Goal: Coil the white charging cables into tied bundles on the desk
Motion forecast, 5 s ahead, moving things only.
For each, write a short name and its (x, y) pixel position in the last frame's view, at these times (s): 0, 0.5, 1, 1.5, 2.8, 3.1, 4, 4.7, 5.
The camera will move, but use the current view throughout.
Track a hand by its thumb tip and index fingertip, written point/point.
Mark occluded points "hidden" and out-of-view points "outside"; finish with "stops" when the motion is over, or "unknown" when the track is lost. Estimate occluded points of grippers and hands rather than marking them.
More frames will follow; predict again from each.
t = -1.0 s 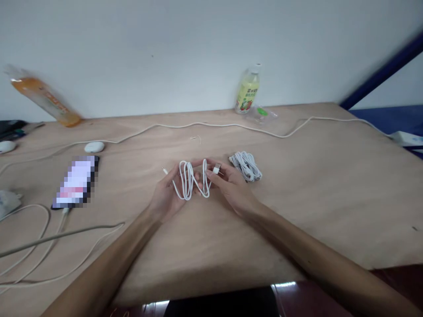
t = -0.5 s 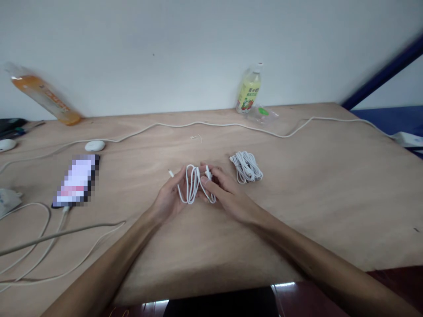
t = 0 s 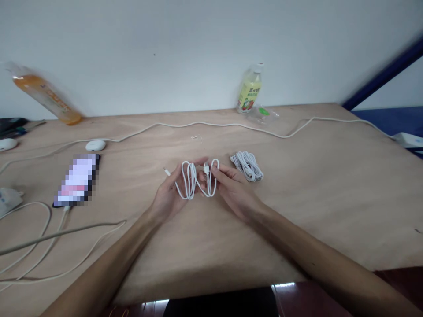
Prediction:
white USB charging cable: (196, 180) (194, 179) (185, 173) (180, 171) (189, 180) (191, 183) (196, 177) (198, 176) (199, 176)
left hand: (188, 162)/(205, 155) (180, 158)/(200, 155) (170, 154)/(191, 149) (162, 151)/(179, 139) (171, 160)/(191, 159) (175, 162)/(194, 164) (181, 158)/(200, 152) (191, 166)/(208, 163) (195, 170)/(208, 161)
right hand: (208, 165)/(201, 173) (211, 161)/(196, 171) (209, 174)/(203, 175) (214, 174)/(210, 171) (201, 176)/(203, 154) (200, 177)/(201, 183) (217, 156)/(208, 174) (206, 166)/(198, 171) (204, 169)/(200, 180)

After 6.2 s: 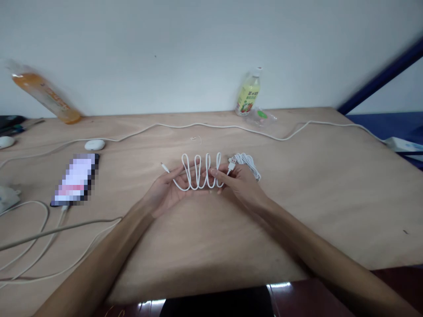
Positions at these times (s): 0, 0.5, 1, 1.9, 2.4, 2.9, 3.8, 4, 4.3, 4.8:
white USB charging cable: (200, 173) (200, 172) (201, 174) (202, 176) (199, 179) (198, 182) stops
left hand: (188, 166)/(202, 156) (187, 164)/(200, 154) (189, 167)/(203, 157) (191, 166)/(207, 158) (190, 177)/(203, 160) (189, 179)/(203, 171) (189, 180)/(203, 173) (188, 179)/(201, 172) (187, 177)/(199, 166) (189, 178)/(202, 165)
right hand: (206, 170)/(207, 182) (208, 177)/(209, 178) (212, 171)/(206, 179) (207, 176)/(210, 180) (205, 180)/(202, 182) (206, 183)/(201, 185) (207, 184)/(206, 189) (207, 184)/(206, 188) (208, 182)/(209, 188) (205, 185)/(204, 192)

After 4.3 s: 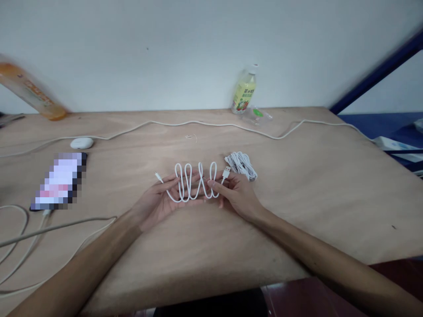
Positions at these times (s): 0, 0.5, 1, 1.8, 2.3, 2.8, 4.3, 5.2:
left hand: (182, 178)/(195, 166) (185, 179)/(198, 165) (185, 178)/(199, 166) (196, 189)/(202, 169) (199, 189)/(207, 173) (195, 188)/(204, 174) (180, 170)/(203, 176) (183, 179)/(199, 169)
right hand: (204, 182)/(205, 189) (201, 186)/(200, 193) (202, 186)/(203, 196) (200, 190)/(201, 197) (199, 190)/(200, 195) (201, 189)/(206, 196) (206, 181)/(208, 190) (208, 182)/(207, 189)

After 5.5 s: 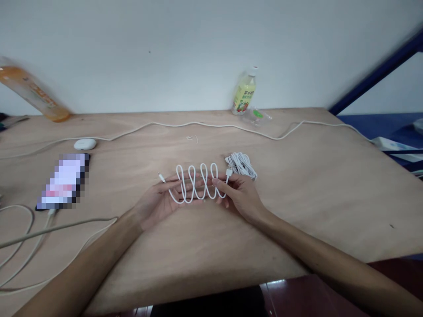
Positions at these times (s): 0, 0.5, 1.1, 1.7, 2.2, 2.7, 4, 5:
left hand: (185, 178)/(200, 170) (184, 177)/(199, 167) (184, 177)/(200, 168) (183, 178)/(198, 168) (182, 178)/(198, 168) (177, 173)/(199, 174) (173, 168)/(200, 170) (173, 167)/(200, 169)
right hand: (209, 180)/(209, 191) (210, 178)/(207, 188) (206, 181)/(202, 187) (209, 181)/(210, 194) (211, 182)/(215, 198) (209, 182)/(207, 194) (218, 174)/(213, 193) (219, 174)/(211, 192)

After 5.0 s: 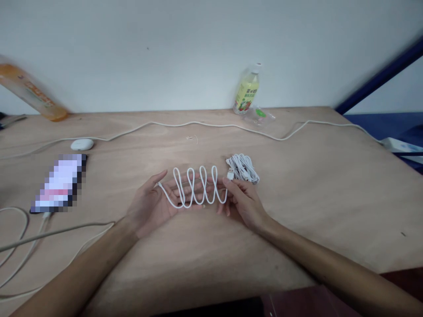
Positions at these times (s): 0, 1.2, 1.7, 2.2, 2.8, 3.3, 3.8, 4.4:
left hand: (172, 169)/(200, 171) (167, 167)/(201, 171) (167, 168)/(201, 171) (163, 165)/(196, 168) (176, 174)/(194, 165) (176, 180)/(194, 165) (175, 178)/(194, 168) (184, 180)/(205, 172)
right hand: (219, 177)/(211, 195) (224, 172)/(201, 175) (223, 174)/(200, 176) (223, 174)/(202, 174) (224, 174)/(203, 176) (223, 173)/(203, 173) (225, 174)/(205, 174) (216, 185)/(207, 206)

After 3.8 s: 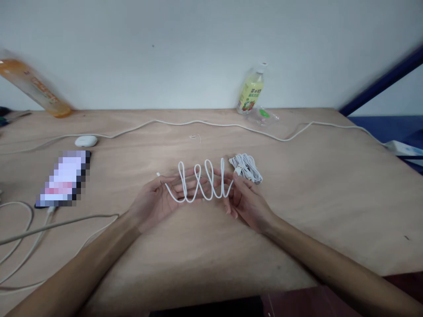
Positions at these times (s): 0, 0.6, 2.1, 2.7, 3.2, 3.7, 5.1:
white USB charging cable: (202, 181) (198, 191) (190, 224) (201, 207) (203, 209) (204, 210) (202, 212)
left hand: (178, 176)/(197, 166) (187, 179)/(208, 170) (216, 248)/(208, 237) (201, 193)/(197, 213) (200, 202)/(200, 217) (203, 207)/(202, 221) unknown
right hand: (229, 173)/(208, 173) (219, 184)/(210, 204) (187, 227)/(192, 218) (207, 196)/(205, 205) (204, 195)/(209, 215) (209, 196)/(212, 217) (202, 197)/(207, 213)

